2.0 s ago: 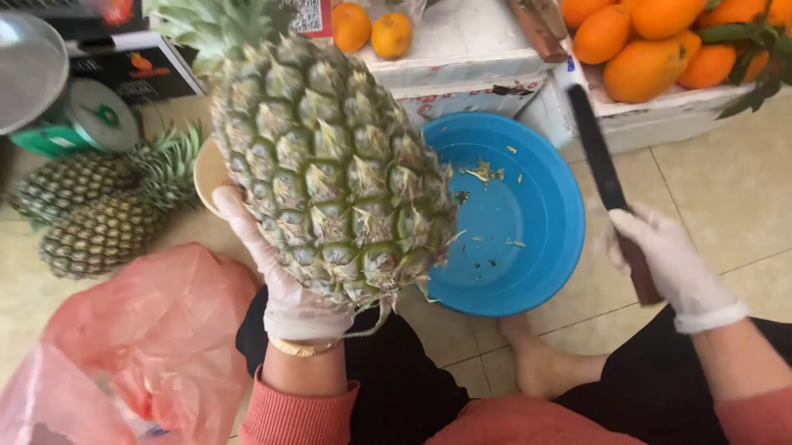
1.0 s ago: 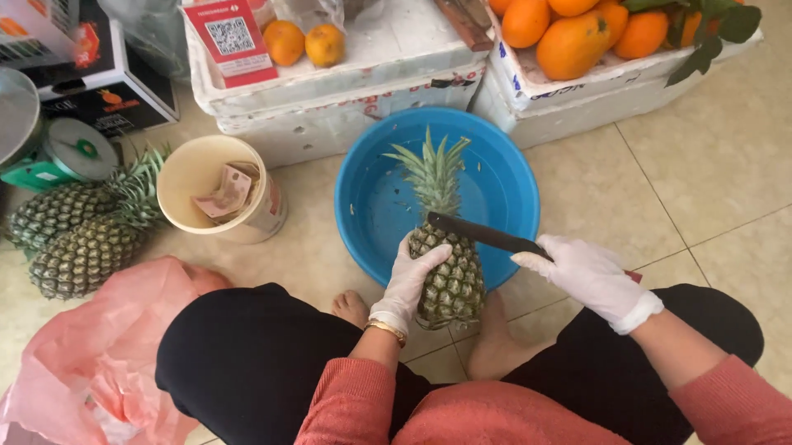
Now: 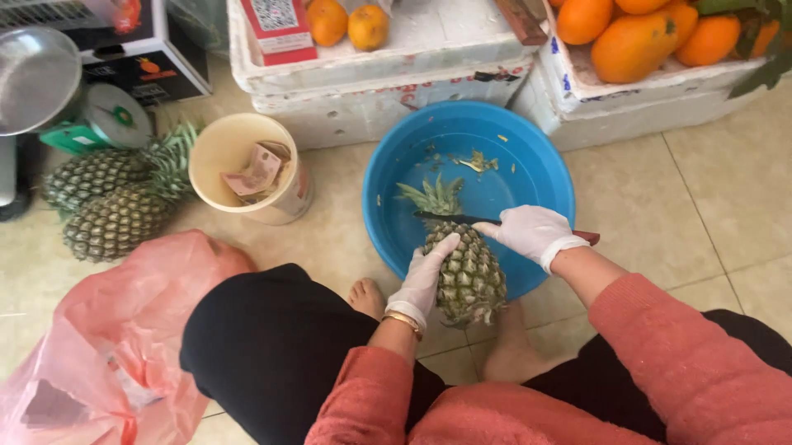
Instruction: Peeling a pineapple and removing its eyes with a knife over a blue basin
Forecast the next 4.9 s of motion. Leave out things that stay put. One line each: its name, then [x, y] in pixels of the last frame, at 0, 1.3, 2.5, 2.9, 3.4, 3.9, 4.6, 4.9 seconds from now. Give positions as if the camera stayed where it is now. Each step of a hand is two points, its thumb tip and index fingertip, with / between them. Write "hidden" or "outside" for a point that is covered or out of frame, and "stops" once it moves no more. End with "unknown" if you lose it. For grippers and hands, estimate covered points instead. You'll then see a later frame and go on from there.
pineapple: [465, 273] [472, 276] [474, 275] [468, 279] [469, 281] [473, 281] [480, 284] [478, 273]
long dark knife with wooden handle: [497, 226] [565, 216] [517, 209] [552, 240] [547, 236] [528, 223] [512, 203] [525, 240]
left hand: [473, 226]/[433, 239] [445, 241]/[453, 228] [442, 235]/[463, 246] [457, 248]/[451, 230] [465, 249]/[455, 230] [499, 251]/[459, 230] [497, 247]/[459, 231] [497, 237]/[457, 223]
right hand: [478, 222]/[510, 232] [577, 224]/[594, 253] [485, 195]/[517, 230] [548, 246]/[567, 251] [532, 245]/[560, 251] [503, 228]/[543, 241] [476, 195]/[513, 222] [513, 226]/[521, 245]

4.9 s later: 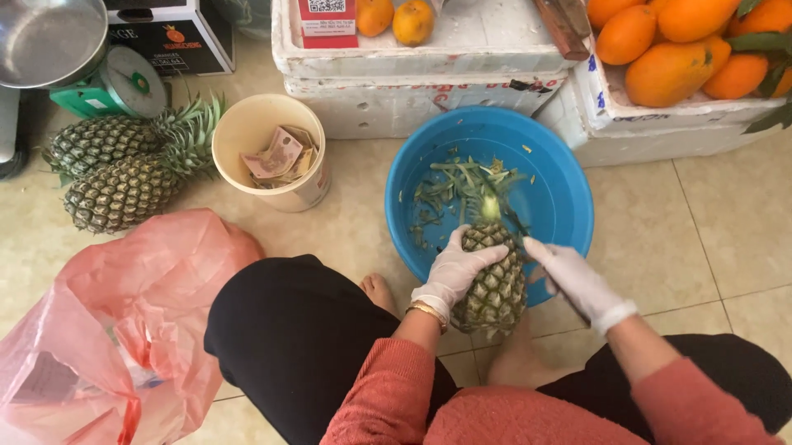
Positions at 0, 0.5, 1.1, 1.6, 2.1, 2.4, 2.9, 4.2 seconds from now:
pineapple: [489, 279] [532, 275] [475, 266] [471, 268] [485, 277] [484, 283] [488, 284] [493, 254]
long dark knife with wooden handle: [535, 253] [593, 236] [584, 255] [567, 243] [532, 228] [546, 236] [574, 251] [603, 238]
left hand: [516, 245]/[470, 228] [476, 215]/[447, 186] [449, 241]/[456, 234] [456, 241]/[443, 235] [453, 254]/[432, 264] [489, 254]/[464, 245] [519, 261]/[476, 237] [450, 223]/[480, 230]
right hand: [526, 238]/[529, 258] [569, 270]/[544, 264] [581, 265]/[598, 275] [547, 241]/[576, 263] [499, 208]/[526, 240] [551, 221]/[570, 258] [548, 245]/[579, 267] [600, 254]/[588, 252]

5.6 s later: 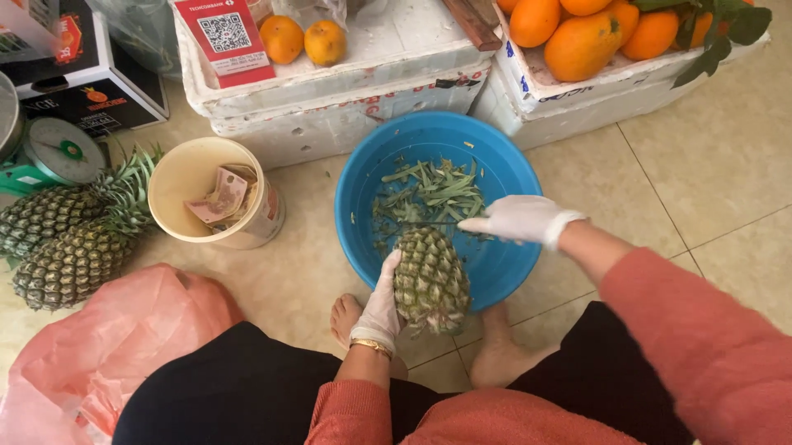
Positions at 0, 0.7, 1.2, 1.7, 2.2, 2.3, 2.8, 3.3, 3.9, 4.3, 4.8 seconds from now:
pineapple: [429, 278] [436, 273] [450, 296] [435, 289] [445, 293] [441, 288] [437, 286] [432, 275] [437, 265] [435, 270] [441, 260]
long dark knife with wooden handle: [485, 225] [514, 225] [483, 204] [514, 240] [497, 219] [522, 235] [496, 227] [502, 235] [467, 194] [494, 221] [552, 229]
left hand: [406, 235]/[385, 277] [404, 258]/[361, 302] [437, 261]/[419, 253] [433, 264]/[418, 242] [455, 277]/[419, 241] [456, 277]/[414, 238] [460, 276]/[417, 242] [456, 270]/[415, 228] [457, 283]/[423, 223] [459, 279]/[422, 223] [456, 268]/[422, 214]
right hand: [461, 214]/[501, 239] [491, 228]/[522, 235] [457, 202]/[487, 226] [496, 249]/[536, 255] [499, 224]/[523, 229] [506, 245]/[539, 249] [469, 228]/[512, 240] [506, 229]/[525, 255] [459, 193]/[494, 216] [491, 213]/[511, 245] [529, 239]/[561, 249]

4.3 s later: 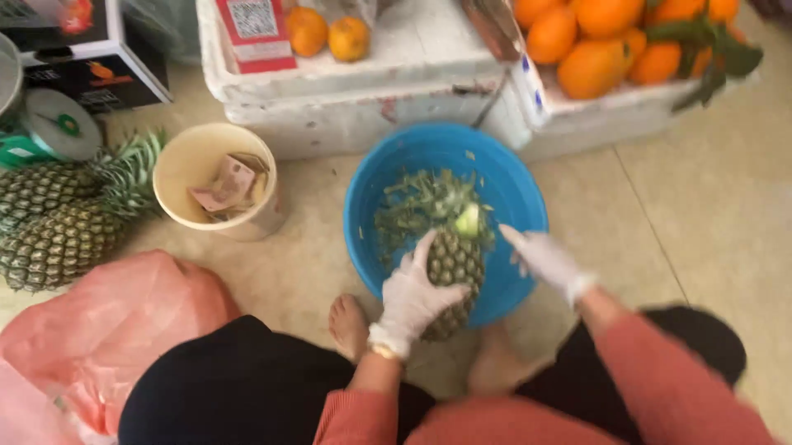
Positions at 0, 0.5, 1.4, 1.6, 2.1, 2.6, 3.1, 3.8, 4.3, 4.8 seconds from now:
pineapple: [450, 279] [458, 270] [455, 254] [445, 252] [429, 266] [426, 271] [455, 257] [448, 254] [448, 255] [450, 263]
long dark knife with wooden handle: [510, 235] [571, 247] [503, 197] [486, 202] [486, 262] [500, 282] [540, 310] [507, 298] [488, 269] [492, 260]
left hand: [475, 290]/[440, 232] [473, 279]/[441, 223] [466, 292]/[443, 225] [444, 277]/[413, 231] [423, 262]/[431, 290] [426, 272]/[414, 281] [458, 284]/[416, 254] [450, 287]/[412, 248] [451, 289]/[412, 251] [450, 294]/[415, 254]
right hand: [508, 227]/[524, 260] [548, 255]/[577, 267] [477, 235]/[496, 196] [466, 239]/[487, 200] [476, 283]/[486, 258] [496, 287]/[493, 292] [529, 297]/[518, 310] [498, 297]/[516, 307] [480, 264]/[493, 279] [490, 251]/[500, 275]

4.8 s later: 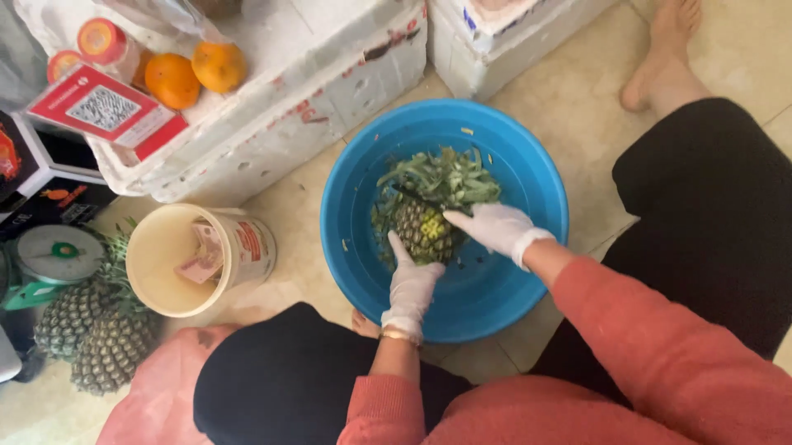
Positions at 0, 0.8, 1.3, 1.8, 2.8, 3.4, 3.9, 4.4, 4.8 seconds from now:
long dark knife with wooden handle: [458, 214] [481, 223] [467, 221] [461, 206] [469, 218] [462, 214] [469, 206] [471, 199] [480, 208]
left hand: [435, 262]/[388, 234] [432, 265]/[383, 237] [427, 273]/[382, 243] [431, 280]/[388, 241] [442, 255]/[395, 227] [440, 261]/[395, 231] [438, 264]/[393, 233] [439, 270]/[395, 236] [443, 266]/[398, 253]
right hand: [445, 211]/[478, 221] [460, 223]/[496, 225] [447, 218]/[479, 235] [448, 202]/[480, 226] [449, 223]/[485, 216] [446, 218]/[481, 212] [453, 211]/[487, 209] [460, 195]/[492, 214] [468, 204]/[499, 227]

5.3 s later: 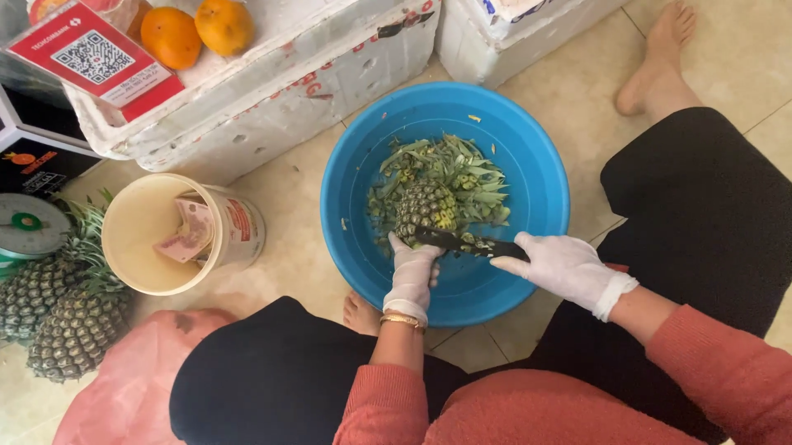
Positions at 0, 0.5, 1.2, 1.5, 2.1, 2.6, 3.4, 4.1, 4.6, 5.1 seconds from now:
long dark knife with wooden handle: [511, 251] [506, 237] [490, 226] [473, 214] [466, 199] [471, 190] [492, 235] [469, 218] [474, 207] [464, 196]
left hand: [437, 248]/[393, 238] [436, 248]/[390, 241] [437, 248]/[392, 238] [436, 249]/[392, 239] [435, 259]/[394, 242] [436, 261]/[393, 241] [430, 249]/[384, 221] [427, 253]/[380, 226] [425, 260]/[382, 230] [427, 263]/[384, 233]
right hand: [497, 257]/[527, 254] [487, 249]/[519, 240] [471, 231]/[500, 226] [453, 213]/[487, 213] [449, 195]/[480, 206] [455, 185]/[480, 224] [473, 243]/[504, 244] [455, 214]/[479, 215] [460, 206]/[484, 213] [453, 191]/[482, 216]

